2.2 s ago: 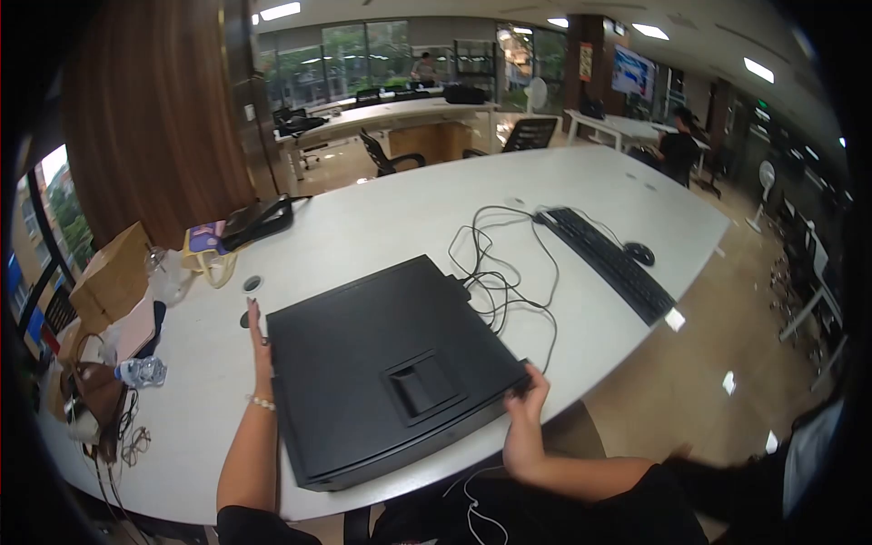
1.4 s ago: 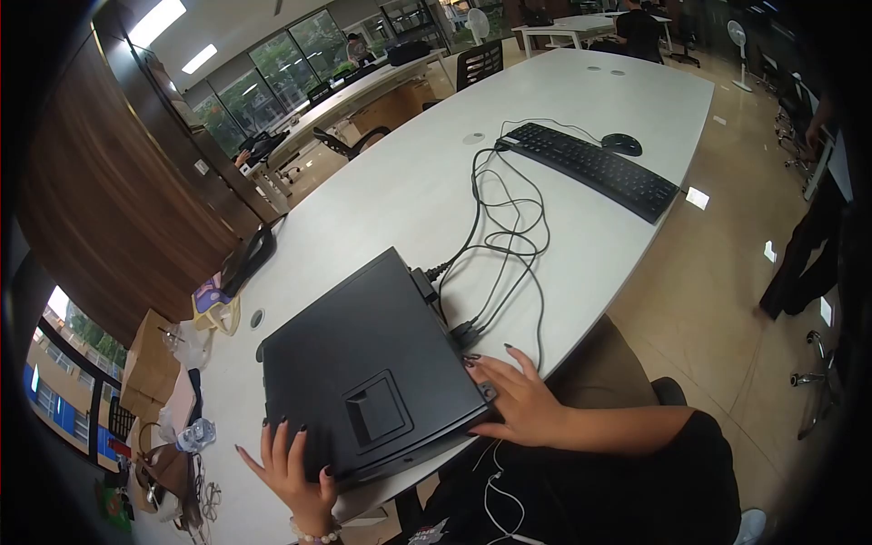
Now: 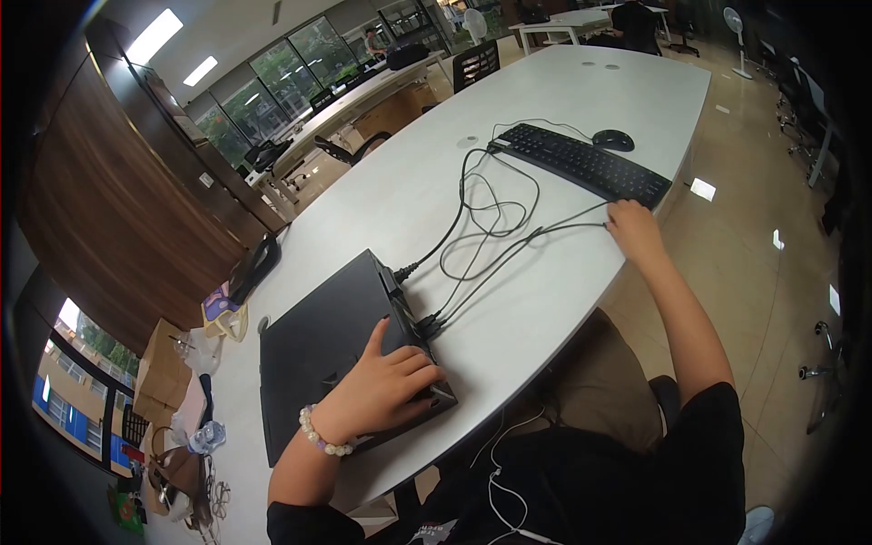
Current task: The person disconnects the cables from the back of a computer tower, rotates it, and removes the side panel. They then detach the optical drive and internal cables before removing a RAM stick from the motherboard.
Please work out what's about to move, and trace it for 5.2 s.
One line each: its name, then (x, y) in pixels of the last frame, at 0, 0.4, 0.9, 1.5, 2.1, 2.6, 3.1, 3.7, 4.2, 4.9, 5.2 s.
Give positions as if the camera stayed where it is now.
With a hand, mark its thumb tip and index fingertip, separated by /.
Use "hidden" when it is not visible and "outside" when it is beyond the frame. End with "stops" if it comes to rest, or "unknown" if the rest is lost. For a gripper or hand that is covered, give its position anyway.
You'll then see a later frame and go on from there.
thick black power cable: (461, 211) (461, 211) (465, 206) (464, 201) (468, 209) (466, 205) (492, 211) (532, 150) (657, 164) (632, 162) (632, 162)
black USB cable: (572, 226) (529, 244) stops
left hand: (428, 399)/(439, 381) (413, 400)/(431, 349) (386, 254)/(384, 244) (377, 262)/(386, 247) (374, 264)/(386, 249) (375, 263)/(389, 247) (375, 264)/(389, 249) stops
right hand: (605, 225)/(609, 220) (415, 292)/(403, 307) (404, 271)/(403, 269) (392, 259)/(412, 262) (400, 261)/(419, 268) (405, 259)/(414, 262) (440, 241)/(453, 243) (527, 84)/(528, 79) (706, 167)/(701, 181) (433, 313)/(437, 310) (434, 314)/(439, 317)

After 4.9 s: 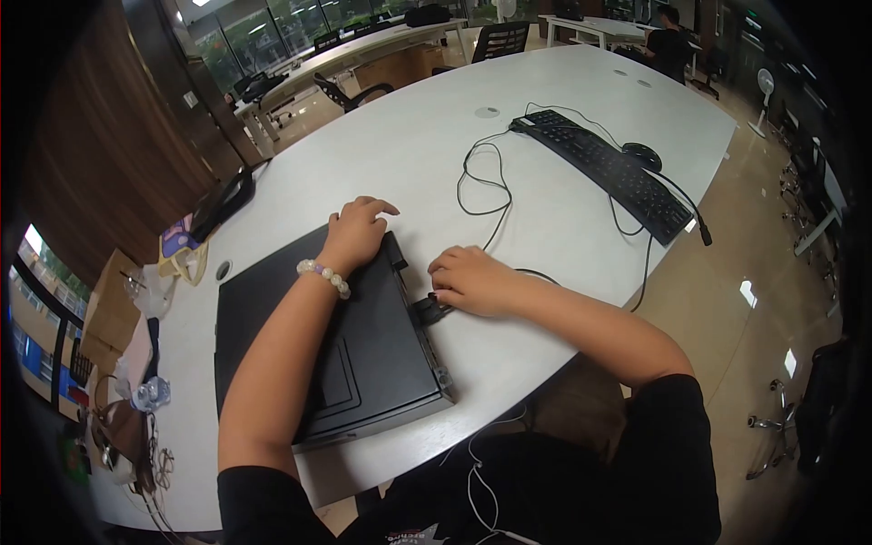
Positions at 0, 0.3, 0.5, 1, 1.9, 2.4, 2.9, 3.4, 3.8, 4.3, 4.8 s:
black computer tower: (338, 341) (338, 341) (338, 341) (338, 341) (338, 341) (338, 341) (338, 341) (338, 341) (315, 335) (335, 322) (359, 242)
computer side panel: (334, 334) (334, 334) (334, 334) (334, 334) (334, 334) (334, 334) (334, 334) (334, 334) (307, 325) (327, 307) (349, 221)
black USB cable: (503, 204) (502, 207) (512, 198) (510, 205) (621, 129) (620, 113) (686, 277) stops
black USB cable: (640, 293) (640, 293) (640, 293) (648, 298) (665, 116) (654, 111) (691, 263) stops
left hand: (375, 224)/(391, 215) (377, 222)/(393, 216) (377, 223)/(393, 216) (378, 222)/(393, 216) (375, 224)/(392, 216) (375, 225)/(392, 216) (377, 224)/(392, 214) (299, 197)/(305, 168) (198, 405)/(218, 379) (231, 423)/(250, 388) (243, 297)/(270, 277)
right hand: (437, 296)/(439, 292) (437, 296)/(439, 300) (460, 266)/(464, 273) (454, 315)/(463, 303) (686, 16)/(676, 15) (684, 118)/(678, 117) (630, 140)/(623, 141) (507, 410)/(492, 409) (472, 424)/(447, 407) (445, 353)/(439, 270) (473, 205)/(457, 199)

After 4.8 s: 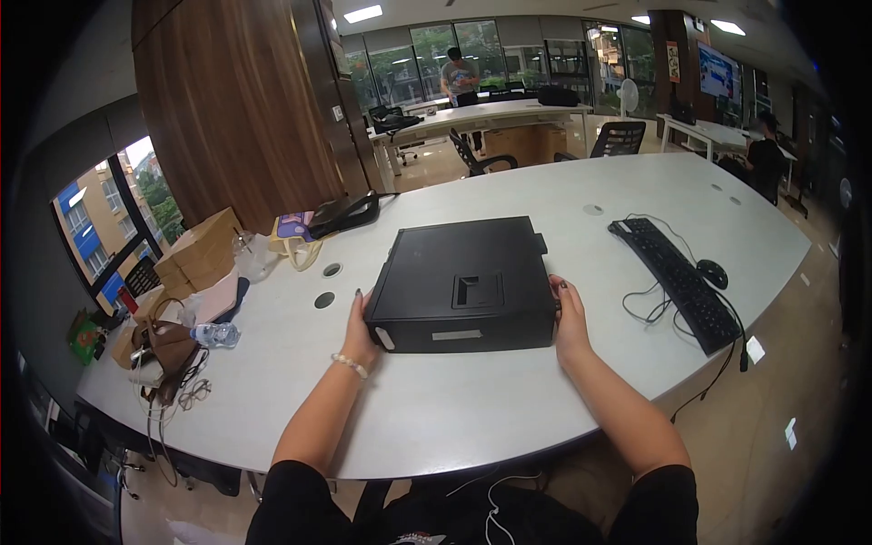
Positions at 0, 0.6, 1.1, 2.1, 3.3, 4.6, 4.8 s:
computer side panel: (461, 270) (463, 268) (466, 259) (468, 238) (297, 320) (303, 331) (303, 331)
left hand: (356, 294)/(384, 288) (500, 275)/(473, 296) (496, 259)/(473, 277) (416, 257)/(427, 245) (287, 346)/(288, 342) (397, 349)/(384, 316) (396, 351)/(384, 316)
right hand: (561, 285)/(551, 277) (571, 290)/(572, 277) (572, 289)/(573, 275) (574, 293)/(574, 277) (577, 291)/(575, 275) (456, 276)/(466, 273) (451, 272)/(467, 268)

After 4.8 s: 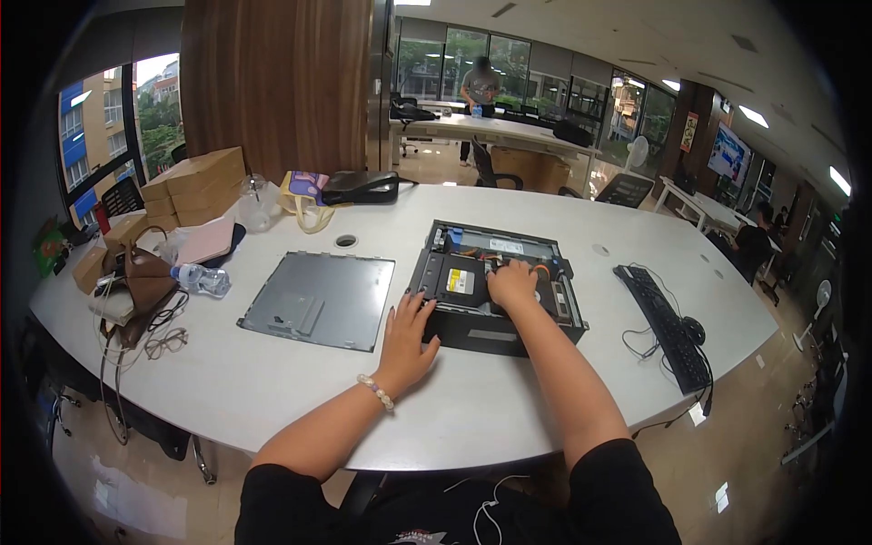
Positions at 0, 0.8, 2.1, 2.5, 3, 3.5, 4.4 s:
black optical drive with yellow label: (456, 281) (466, 281) (354, 285) (356, 299) (369, 295) stops
silver metal drive cage: hidden hidden (456, 282) (456, 282) (455, 284) (455, 284) (468, 261)
left hand: (436, 340)/(433, 302) (435, 341)/(433, 303) (324, 281)/(339, 281) (331, 289)/(336, 291) (336, 285)/(350, 289) (380, 300)/(353, 270) (426, 330)/(416, 290)
right hand: (490, 274)/(502, 274) (502, 277)/(510, 280) (481, 234)/(478, 239) (439, 258)/(444, 252) (449, 257)/(451, 252) (448, 257)/(453, 256) (482, 215)/(484, 219)

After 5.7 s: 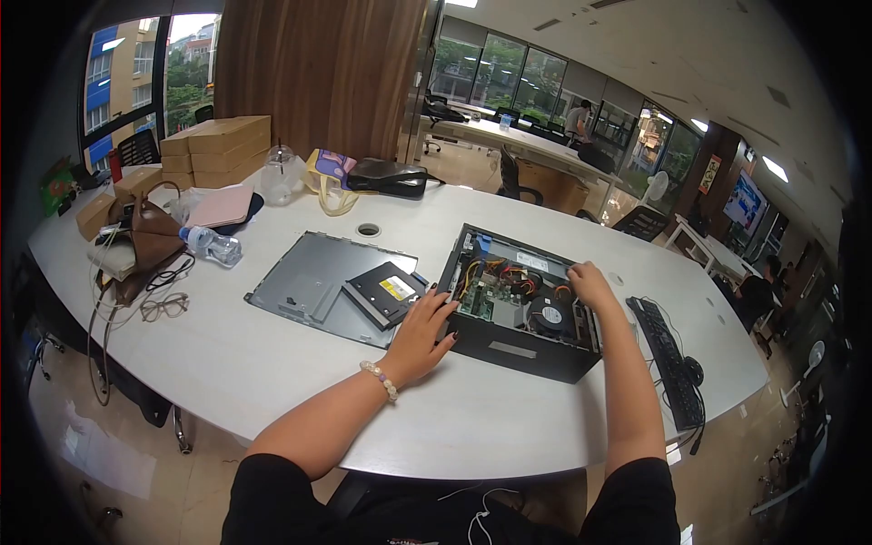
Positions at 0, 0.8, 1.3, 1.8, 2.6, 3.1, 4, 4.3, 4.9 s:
black computer tower: (520, 302) (520, 302) (514, 303) (524, 308) (518, 336) stops
RAM stick: (480, 298) (480, 298) (480, 298) (480, 298) (480, 298) (476, 339) stops
left hand: (451, 336)/(454, 303) (452, 333)/(447, 295) (445, 322)/(433, 290) (431, 313)/(429, 287) (443, 321)/(441, 292) (444, 321)/(442, 293) unknown
right hand: (567, 272)/(572, 274) (638, 295)/(629, 299) (559, 337)/(562, 319) (473, 333)/(487, 334) (482, 316)/(476, 314) (480, 313)/(478, 310) (477, 314)/(485, 315) (478, 312)/(483, 314) (485, 296)/(491, 303)

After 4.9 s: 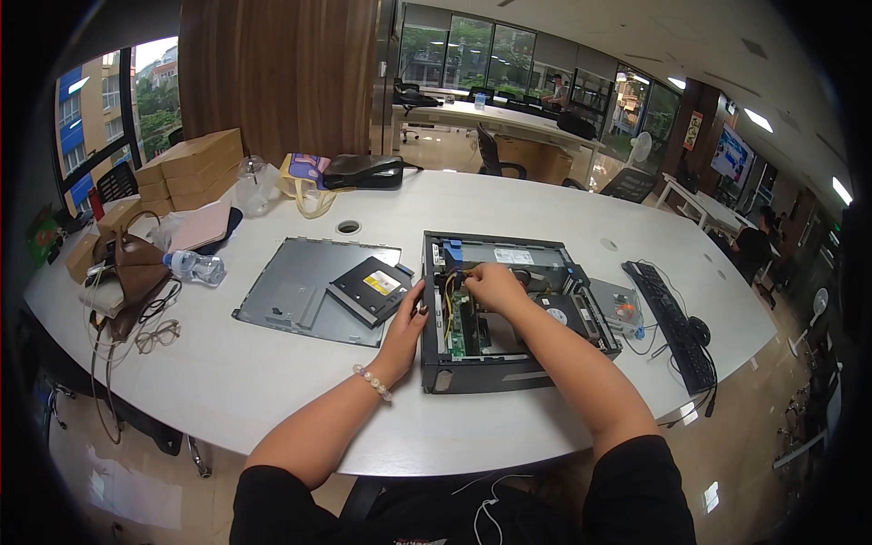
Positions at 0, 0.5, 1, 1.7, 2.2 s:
RAM stick: (470, 322) (491, 286) (505, 426) (482, 435) (530, 465)
right hand: (470, 280)/(478, 286) (515, 260)/(520, 267) (457, 453)/(462, 449) (454, 472)/(446, 445) (527, 464)/(517, 457)

